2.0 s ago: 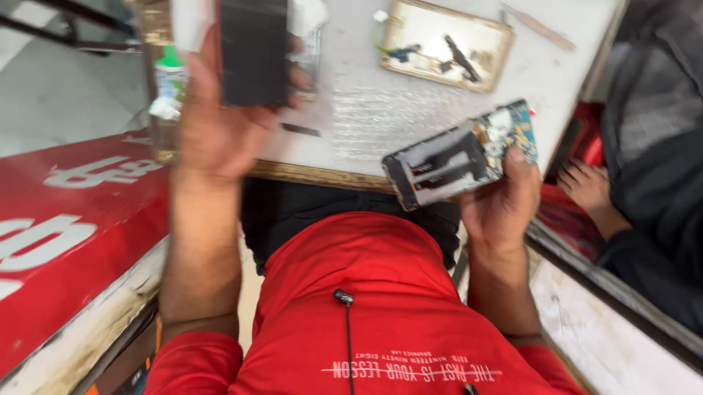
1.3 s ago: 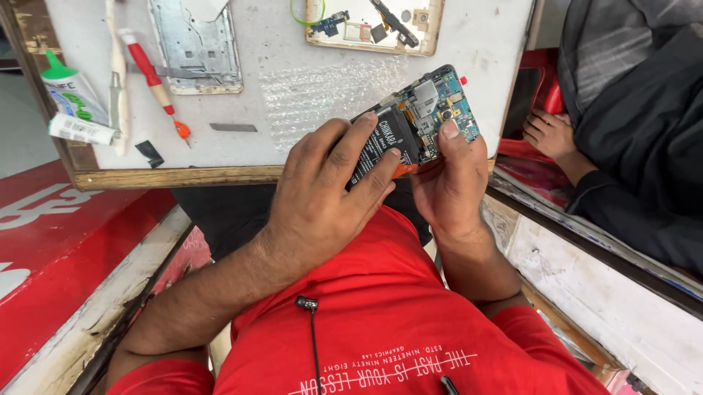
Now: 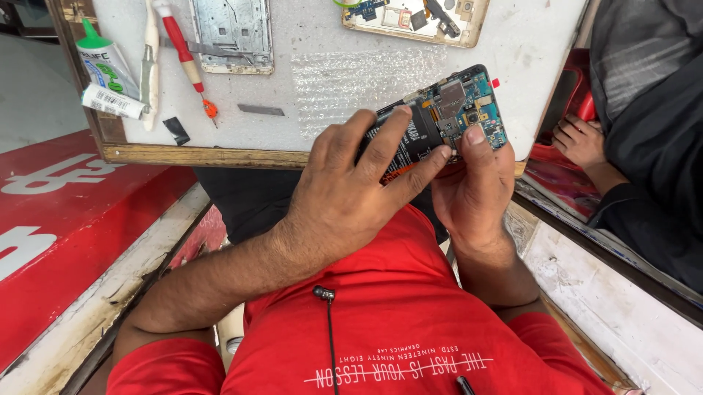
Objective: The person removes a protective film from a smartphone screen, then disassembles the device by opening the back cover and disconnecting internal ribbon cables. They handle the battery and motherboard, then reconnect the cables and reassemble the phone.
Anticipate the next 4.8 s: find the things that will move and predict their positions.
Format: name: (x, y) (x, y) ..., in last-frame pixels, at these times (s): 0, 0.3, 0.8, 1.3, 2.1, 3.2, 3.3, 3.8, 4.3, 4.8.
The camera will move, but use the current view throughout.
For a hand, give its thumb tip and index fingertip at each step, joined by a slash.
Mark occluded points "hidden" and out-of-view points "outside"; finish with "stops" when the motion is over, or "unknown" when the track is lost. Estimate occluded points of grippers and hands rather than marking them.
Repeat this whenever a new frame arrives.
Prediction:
opened smartphone: (433, 127) (429, 128) (424, 128) (423, 120) (428, 129) (428, 84) (375, 111) (370, 139) (372, 139) (380, 140)
left hand: (411, 177)/(449, 156) (409, 177)/(443, 155) (413, 177)/(438, 151) (418, 178)/(445, 146) (357, 174)/(346, 121) (405, 180)/(428, 92) (299, 109)/(418, 97) (302, 96)/(426, 136) (310, 94)/(428, 146) (315, 93)/(432, 148)
right hand: (479, 131)/(458, 108) (477, 132)/(454, 117) (473, 131)/(444, 121) (487, 129)/(463, 101) (496, 127)/(467, 107) (520, 172)/(469, 98) (545, 140)/(510, 92) (443, 153)/(430, 146) (426, 152)/(424, 152) (437, 161)/(433, 158)

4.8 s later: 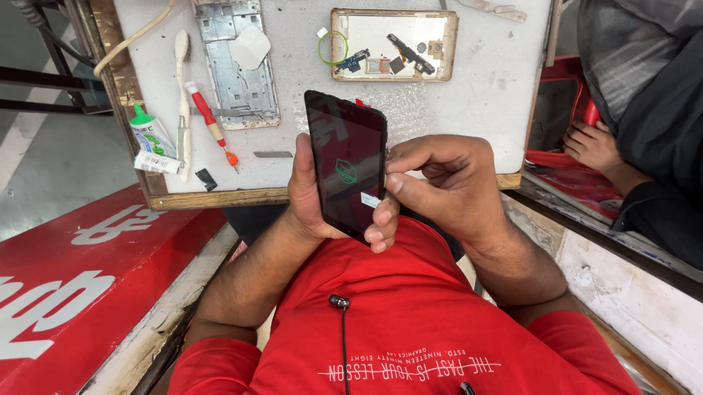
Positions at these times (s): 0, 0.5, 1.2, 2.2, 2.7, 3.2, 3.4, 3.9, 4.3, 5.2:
opened smartphone: (346, 167) (352, 164) (358, 166) (363, 137) (369, 135) (370, 137) (371, 137) (371, 139) (373, 138) (362, 129)
left hand: (294, 136)/(390, 168) (301, 137)/(397, 172) (303, 137)/(393, 176) (309, 115)/(385, 134) (315, 114)/(387, 137) (316, 116)/(386, 138) (318, 118)/(388, 140) (318, 117)/(393, 136) (318, 119)/(391, 135) (390, 164)/(390, 106)
right hand: (395, 179)/(391, 176) (400, 181)/(396, 184) (400, 179)/(399, 182) (403, 134)/(398, 140) (407, 129)/(408, 134) (407, 130)/(406, 133) (411, 131)/(409, 136) (408, 131)/(408, 137) (409, 132)/(409, 136) (461, 136)/(442, 129)

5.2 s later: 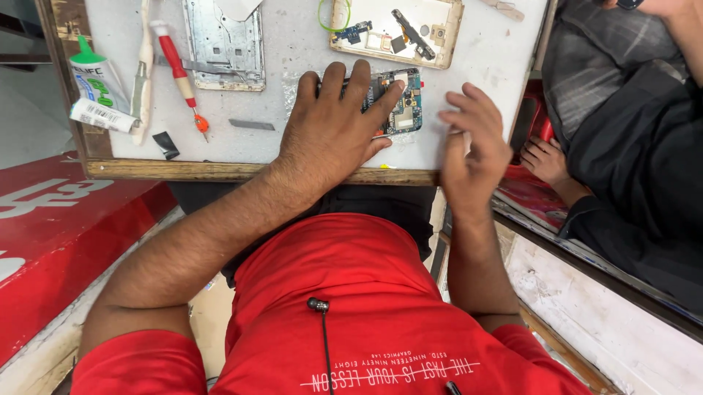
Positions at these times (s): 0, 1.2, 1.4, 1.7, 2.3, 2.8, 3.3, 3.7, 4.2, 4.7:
white charging cable: hidden hidden hidden outside outside outside outside (155, 234) (153, 213) (89, 189)
left hand: (384, 146)/(396, 84) (51, 71)/(24, 47) outside outside outside (44, 229)/(45, 210) (43, 219)/(71, 187) (18, 201)/outside (201, 203)/(165, 167) (320, 236)/(325, 205)
right hand: (459, 125)/(445, 115) (362, 166)/(368, 120) (360, 163)/(367, 118) (359, 162)/(365, 118) (360, 162)/(366, 118) (355, 174)/(352, 144) (278, 268)/(269, 253) (317, 266)/(304, 259) (347, 250)/(334, 232) (359, 222)/(347, 208)

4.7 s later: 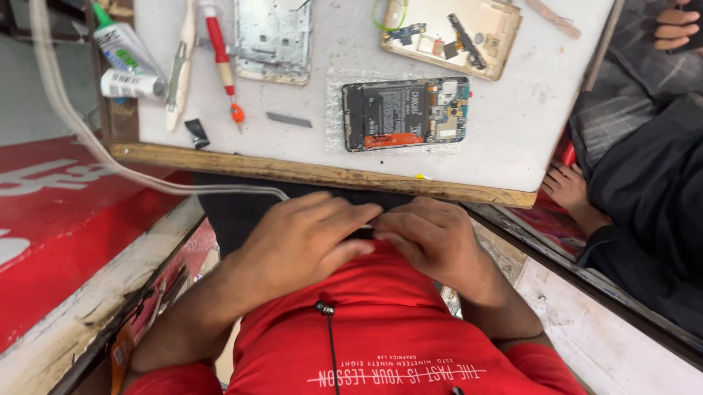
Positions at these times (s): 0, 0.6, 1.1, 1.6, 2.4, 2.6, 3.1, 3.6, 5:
opened smartphone: (405, 113) (403, 115) (400, 114) (444, 98) (404, 115) (410, 116) (412, 113) (403, 111) (430, 130)
black phone battery with orange strip: (394, 116) (394, 116) (394, 116) (394, 116) (394, 116) (394, 116) (414, 112) (411, 104) (421, 128)
white charging cable: (143, 180) (118, 192) (105, 219) (123, 225) (171, 222) (121, 200) (166, 184) (167, 187) (170, 175)
left hand: (356, 245)/(365, 214) (315, 137)/(309, 122) (317, 134)/(306, 115) (326, 148)/(313, 136) (321, 135)/(312, 133) (328, 130)/(322, 120) (425, 152)/(443, 104) (413, 158)/(445, 106) (442, 169)/(478, 119)
right hand: (392, 234)/(384, 220) (354, 178)/(355, 130) (355, 182)/(354, 130) (357, 146)/(363, 104) (353, 190)/(357, 131) (356, 192)/(360, 128) (446, 156)/(448, 130) (464, 149)/(471, 124) (504, 96)/(500, 105)

